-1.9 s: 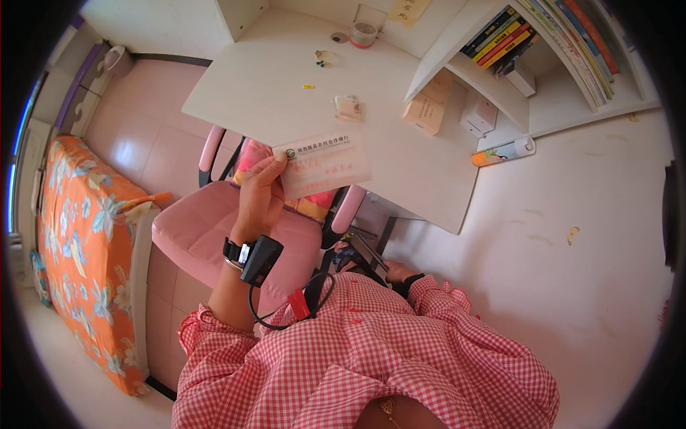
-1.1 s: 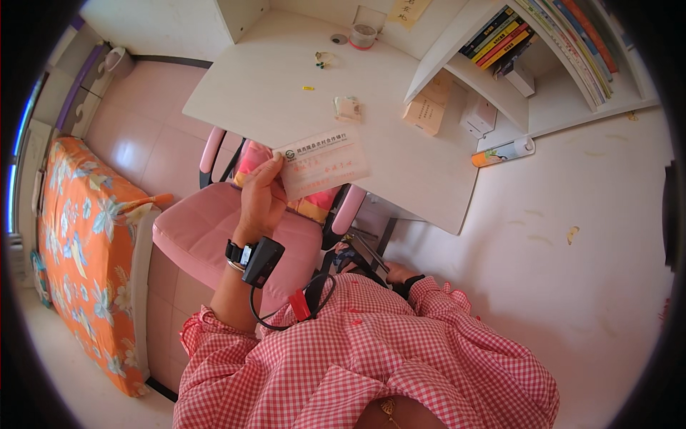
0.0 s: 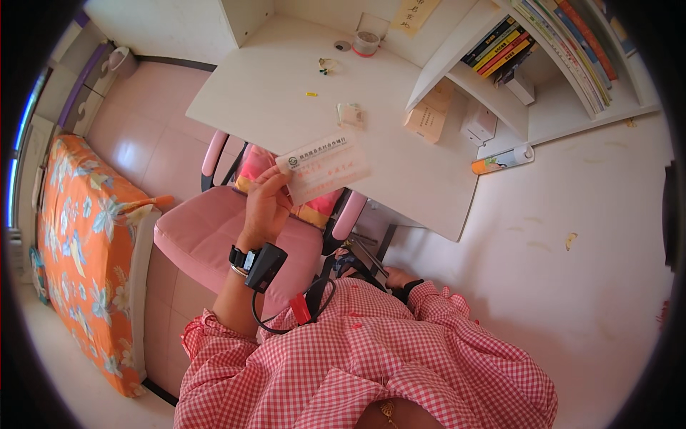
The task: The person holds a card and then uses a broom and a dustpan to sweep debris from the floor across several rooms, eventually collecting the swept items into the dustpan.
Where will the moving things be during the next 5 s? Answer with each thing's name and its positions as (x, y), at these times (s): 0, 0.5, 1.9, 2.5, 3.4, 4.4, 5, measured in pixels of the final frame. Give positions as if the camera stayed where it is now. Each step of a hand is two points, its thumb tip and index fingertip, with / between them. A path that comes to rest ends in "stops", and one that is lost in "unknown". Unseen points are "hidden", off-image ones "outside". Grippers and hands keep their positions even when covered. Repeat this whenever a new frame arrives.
translucent printed card sleeve: (324, 167) (323, 175) (325, 191) (329, 173) (364, 123) stops
broom with metal handle and dark bristles: (369, 256) (369, 257) (366, 256) (365, 261) (378, 242) (373, 266) (294, 290)
left hand: (285, 171)/(296, 161) (296, 175)/(300, 166) (301, 188)/(314, 184) (309, 170)/(316, 166) (287, 174)/(291, 175) (210, 339)/(212, 335) (209, 358)/(212, 356)
right hand: (384, 286)/(384, 275) (383, 284)/(383, 276) (376, 283)/(380, 277) (371, 280)/(376, 278) (388, 264)/(390, 260) (388, 292)/(396, 286) (324, 308)/(327, 301)

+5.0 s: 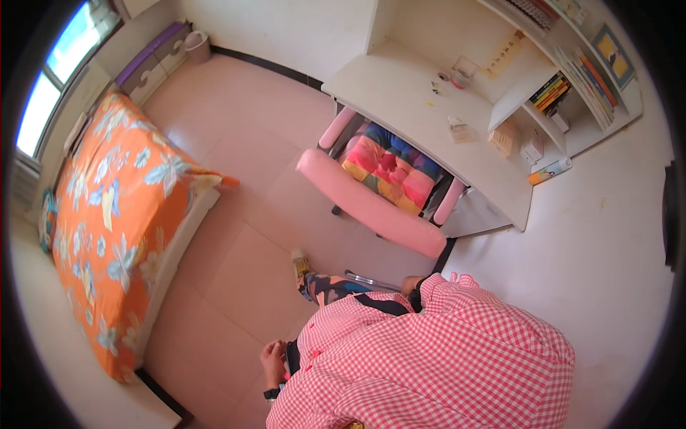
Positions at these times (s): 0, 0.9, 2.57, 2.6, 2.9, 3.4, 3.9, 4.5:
broom with metal handle and dark bristles: (373, 282) (295, 230) (324, 127) (313, 133) (295, 125) (277, 122) (304, 87) (271, 80)
left hand: (276, 341)/(279, 340) (195, 241)/(200, 243) (187, 182)/(185, 192) (191, 175)/(190, 184) (196, 149)/(199, 164) (198, 147)/(200, 157) (208, 142)/(211, 147) (209, 119)/(213, 124)
right hand: (404, 300)/(405, 295) (317, 261)/(323, 252) (311, 153)/(317, 143) (304, 159)/(310, 147) (295, 150)/(300, 139) (281, 140)/(282, 132) (303, 102)/(308, 96) (285, 87)/(286, 87)

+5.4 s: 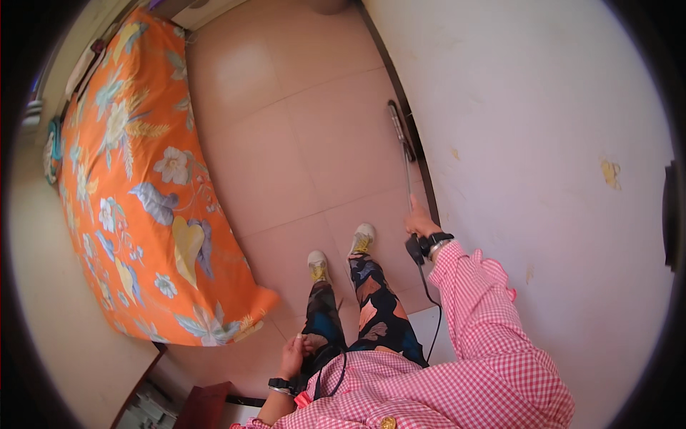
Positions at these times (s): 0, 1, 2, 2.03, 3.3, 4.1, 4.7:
broom with metal handle and dark bristles: (407, 166) (322, 143) (271, 116) (268, 115) outside (207, 21) (211, 81)
left hand: (298, 335)/(308, 338) (264, 266)/(274, 269) (258, 225)/(268, 227) (257, 225)/(267, 226) (244, 133)/(255, 132) (267, 127)/(279, 125) (270, 106)/(281, 104)
right hand: (400, 220)/(404, 205) (333, 192)/(335, 176) (302, 149)/(297, 132) (302, 146)/(297, 129) outside (227, 20)/(224, 19) (247, 58)/(238, 62)

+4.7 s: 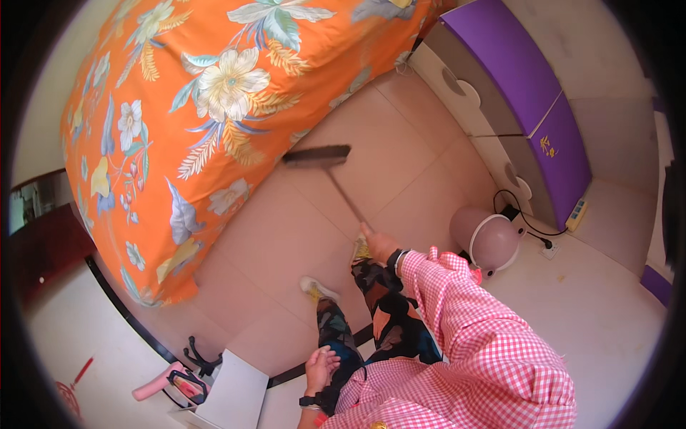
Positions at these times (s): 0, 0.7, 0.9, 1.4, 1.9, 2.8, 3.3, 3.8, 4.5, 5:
broom with metal handle and dark bristles: (339, 189) (353, 159) (314, 208) (266, 280) (330, 224) (283, 312) (235, 312) (233, 276) (200, 302) (201, 322)
left hand: (324, 350)/(329, 348) (323, 368)/(330, 366) (324, 372)/(330, 370) (318, 377)/(324, 376) (316, 381)/(323, 381) (316, 385)/(321, 383) (305, 387)/(310, 384) (294, 384)/(300, 381) (259, 384)/(264, 381) (244, 384)/(248, 380)
right hand: (373, 242)/(367, 222) (362, 206)/(366, 186) (330, 257)/(329, 234) (324, 301)/(307, 288) (352, 266)/(355, 263) (302, 334)/(309, 339) (271, 336)/(264, 316) (253, 296)/(253, 293) (221, 320)/(217, 308) (223, 339)/(214, 327)

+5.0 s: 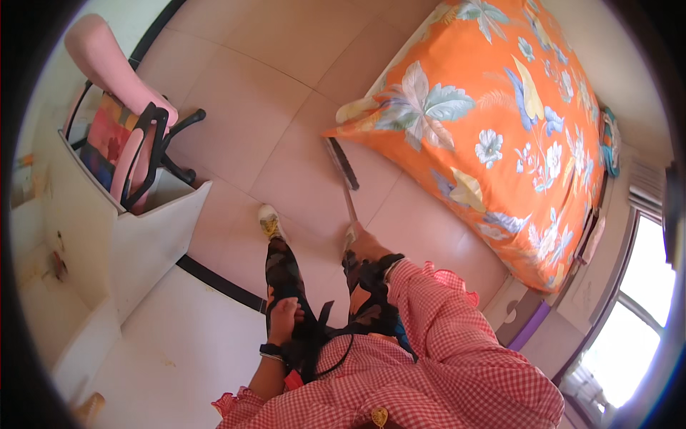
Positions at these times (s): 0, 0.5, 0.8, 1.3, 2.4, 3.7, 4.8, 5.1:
broom with metal handle and dark bristles: (347, 193) (347, 243) (281, 163) (314, 243) (241, 171) (293, 114) (310, 20) (258, 17)
left hand: (293, 302)/(297, 301) (234, 291)/(237, 294) (227, 283)/(232, 289) (226, 282)/(233, 288) (231, 273)/(239, 278) (271, 228)/(275, 234) (246, 126)/(252, 130) (219, 104)/(227, 109)
right hand: (355, 246)/(354, 221) (340, 269)/(341, 266) (266, 202)/(275, 191) (303, 278)/(306, 263) (280, 223)/(279, 206) (343, 117)/(341, 122) (344, 30)/(338, 32) (294, 29)/(290, 28)

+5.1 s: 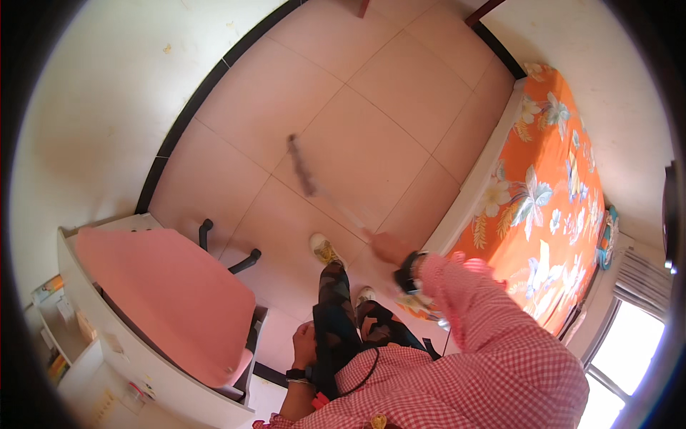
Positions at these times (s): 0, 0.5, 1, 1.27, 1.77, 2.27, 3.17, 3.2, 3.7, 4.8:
broom with metal handle and dark bristles: (330, 202) (353, 161) (280, 138) (314, 100) (405, 76) (307, 9) (288, 43) (288, 39) outside outside
left hand: (316, 327)/(321, 326) (298, 308)/(301, 308) (309, 264)/(312, 267) (329, 215)/(332, 223) (320, 136)/(322, 143) (275, 72)/(278, 79) (275, 72)/(273, 83) (276, 70)/(274, 81) (298, 29)/(300, 35) (277, 6)/(279, 12)
right hand: (374, 243)/(368, 233) (393, 189)/(382, 180) (314, 165)/(309, 166) (350, 124)/(342, 121) (421, 118)/(419, 111) (320, 31)/(318, 28) (309, 55)/(304, 59) (311, 50)/(309, 55) (341, 4)/(339, 5) outside

